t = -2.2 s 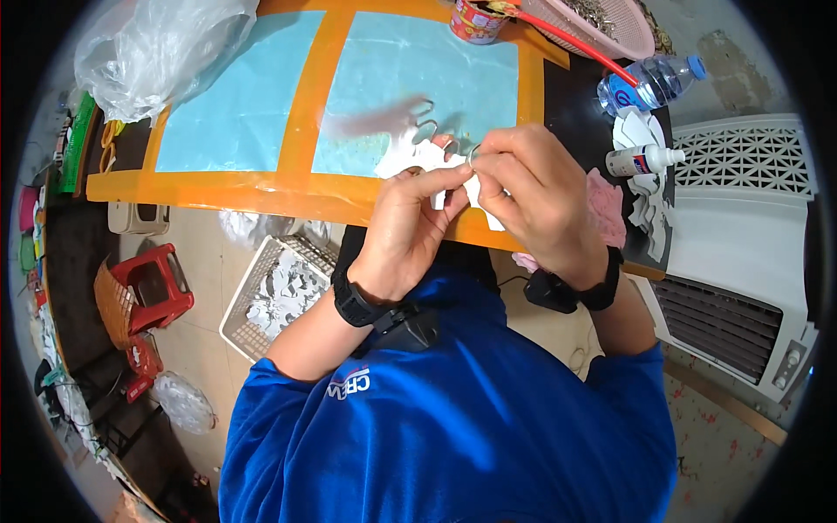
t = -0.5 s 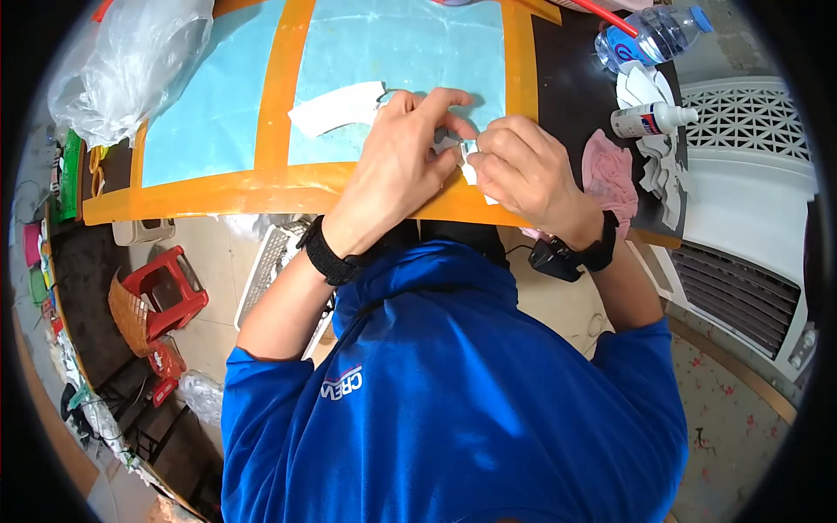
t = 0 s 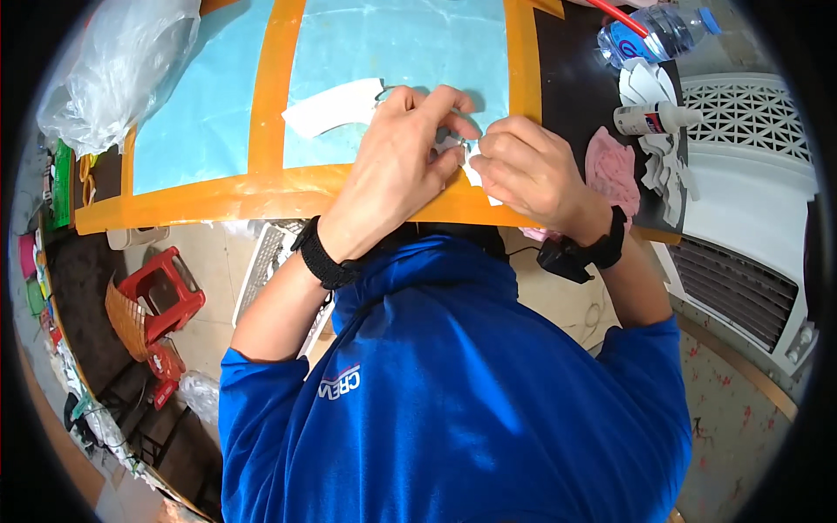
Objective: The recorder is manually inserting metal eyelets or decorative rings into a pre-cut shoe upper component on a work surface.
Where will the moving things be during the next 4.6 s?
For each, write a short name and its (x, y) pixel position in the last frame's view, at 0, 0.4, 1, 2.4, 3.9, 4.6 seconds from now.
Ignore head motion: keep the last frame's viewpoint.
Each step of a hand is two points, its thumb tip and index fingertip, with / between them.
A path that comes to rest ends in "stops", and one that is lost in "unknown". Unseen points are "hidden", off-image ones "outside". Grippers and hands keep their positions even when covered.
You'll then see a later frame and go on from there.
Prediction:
left hand: (452, 152)/(473, 121) (451, 151)/(466, 121) (455, 153)/(470, 118) (453, 149)/(475, 118) (458, 147)/(502, 129) (442, 143)/(496, 132)
right hand: (488, 178)/(486, 165) (483, 181)/(482, 169) (485, 166)/(484, 139) (480, 168)/(481, 149) (497, 182)/(490, 162) (500, 178)/(493, 162)

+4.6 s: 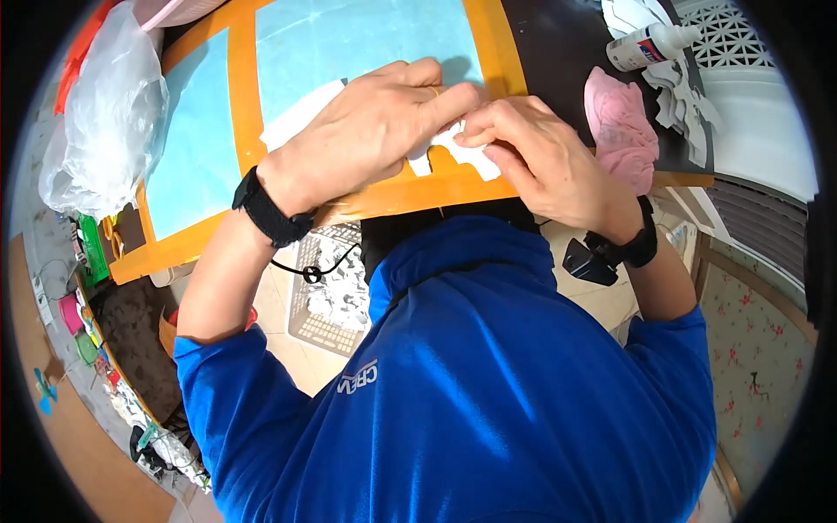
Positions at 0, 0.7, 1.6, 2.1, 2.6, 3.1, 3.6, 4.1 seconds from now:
white shoe upper piece with metal loops: (327, 99) (390, 129) (331, 110) (330, 105) (334, 110) (335, 111) (389, 132) (341, 111)
left hand: (422, 126)/(473, 100) (427, 169)/(442, 140) (426, 131)/(424, 126) (417, 132)/(406, 116) (422, 131)/(424, 105) (435, 134)/(421, 92) (417, 122)/(400, 73) (438, 133)/(427, 89)

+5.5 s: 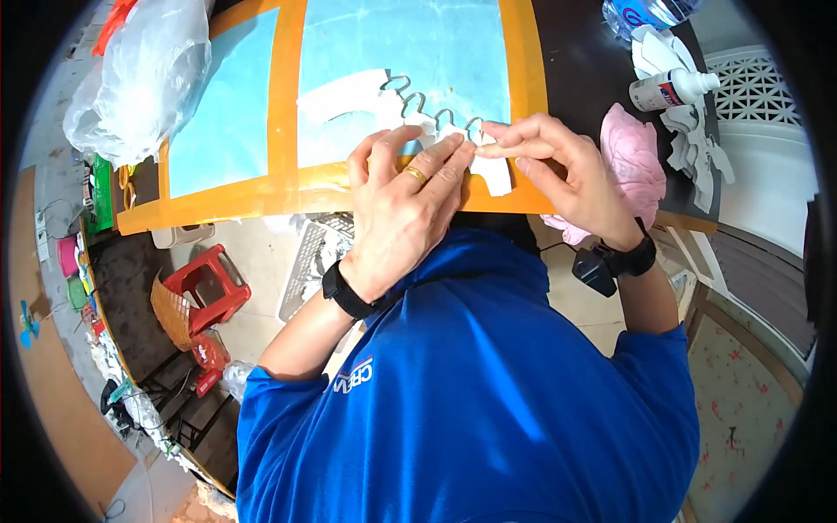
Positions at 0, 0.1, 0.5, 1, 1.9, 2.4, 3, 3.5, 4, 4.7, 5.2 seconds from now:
left hand: (451, 179)/(474, 147) (455, 182)/(476, 149) (469, 188)/(488, 153) (473, 188)/(490, 153) (480, 187)/(488, 148) (476, 185)/(487, 147) (481, 185)/(495, 153) (479, 186)/(488, 159) (481, 189)/(492, 155) stops
right hand: (520, 158)/(500, 145) (522, 156)/(501, 147) (553, 101)/(554, 101) (490, 117)/(505, 112) (504, 148)/(519, 144) (517, 139)/(526, 140) (516, 134)/(524, 132) (506, 146)/(518, 147) (517, 157)/(523, 145) (508, 140)/(503, 132) (509, 166)/(506, 152)

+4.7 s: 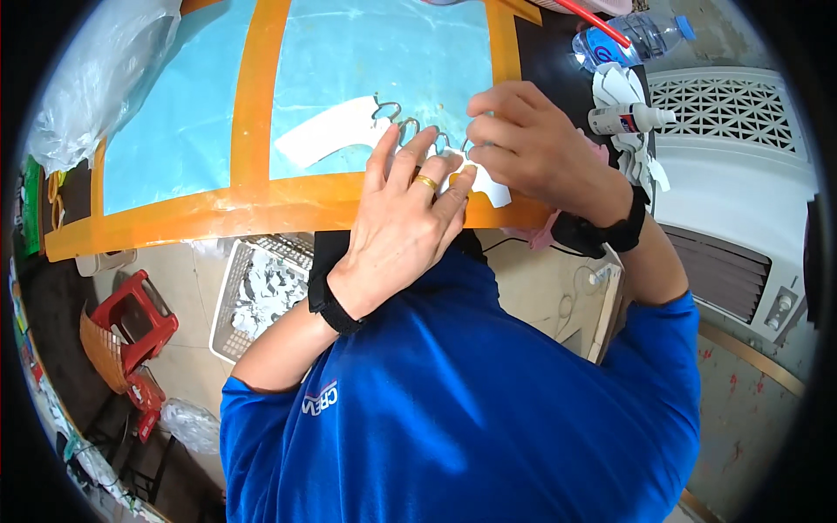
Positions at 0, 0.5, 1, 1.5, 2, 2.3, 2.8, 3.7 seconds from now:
white shoe upper piece with metal loops: (382, 132) (378, 134) (375, 133) (372, 131) (372, 130) (369, 130) (389, 136) (405, 129)
left hand: (452, 202)/(472, 171) (455, 204)/(471, 174) (456, 201)/(469, 171) (455, 204)/(468, 174) (450, 200)/(469, 173) (450, 202)/(469, 175) (447, 203)/(469, 173) (436, 186)/(451, 158)
right hand: (488, 158)/(487, 151) (485, 183)/(486, 170) (493, 164)/(477, 154) (472, 158)/(438, 147) (504, 179)/(493, 166) (501, 180)/(491, 163) (497, 171)/(487, 153) (490, 179)/(481, 161)

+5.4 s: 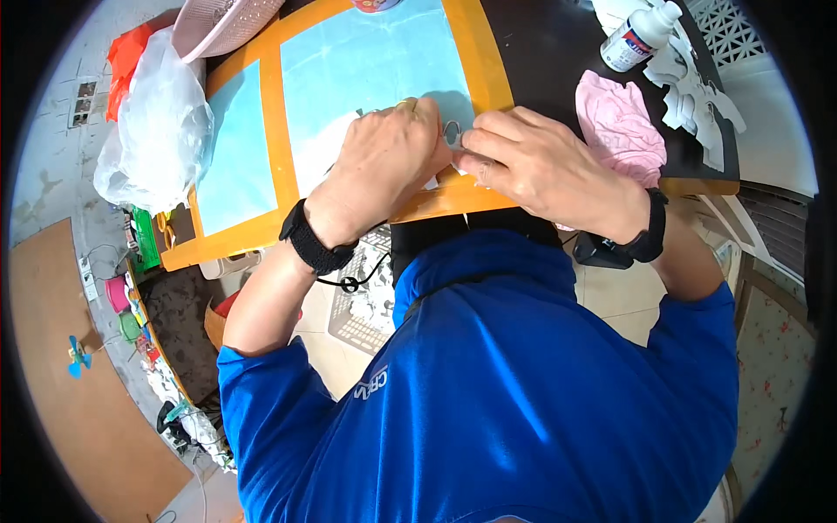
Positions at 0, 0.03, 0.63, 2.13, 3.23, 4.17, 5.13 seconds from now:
white shoe upper piece with metal loops: (340, 135) (340, 135) (341, 127) (342, 127) (334, 125) (352, 116) (354, 120)
left hand: (432, 141)/(418, 131) (432, 141)/(418, 131) (434, 143)/(422, 132) (434, 142)/(419, 135) (433, 161)/(441, 142) (447, 159)/(447, 142) (448, 147)/(442, 138)
right hand: (487, 177)/(472, 159) (487, 178)/(472, 159) (481, 178)/(479, 161) (491, 178)/(469, 157) (480, 152)/(474, 139) (476, 139)/(470, 118) (474, 146)/(467, 124)

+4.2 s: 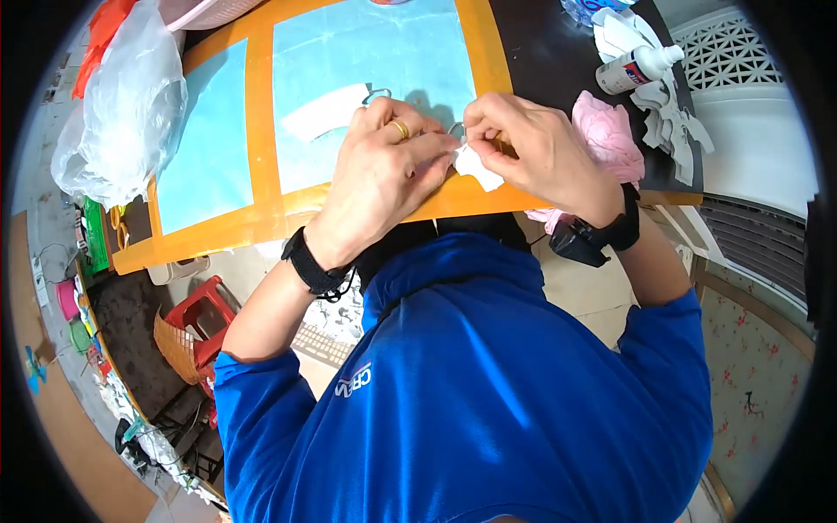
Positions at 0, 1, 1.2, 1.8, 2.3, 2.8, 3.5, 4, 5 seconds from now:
white shoe upper piece with metal loops: (353, 107) (354, 112) (349, 110) (340, 111) (345, 111) (343, 111) (360, 104) (404, 92) (427, 101)
left hand: (445, 162)/(449, 145) (446, 150)/(444, 140) (441, 148)/(439, 136) (434, 145)/(443, 126) (439, 152)/(440, 137) (442, 145)/(440, 127) (451, 152)/(455, 114) (434, 162)/(405, 98) (421, 156)/(423, 133)
right hand: (477, 145)/(479, 124) (476, 151)/(473, 129) (471, 153)/(474, 138) (474, 154)/(477, 146) (478, 143)/(479, 134) (488, 160)/(475, 147) (524, 174)/(519, 147) (473, 148)/(474, 130) (471, 90)/(472, 67)

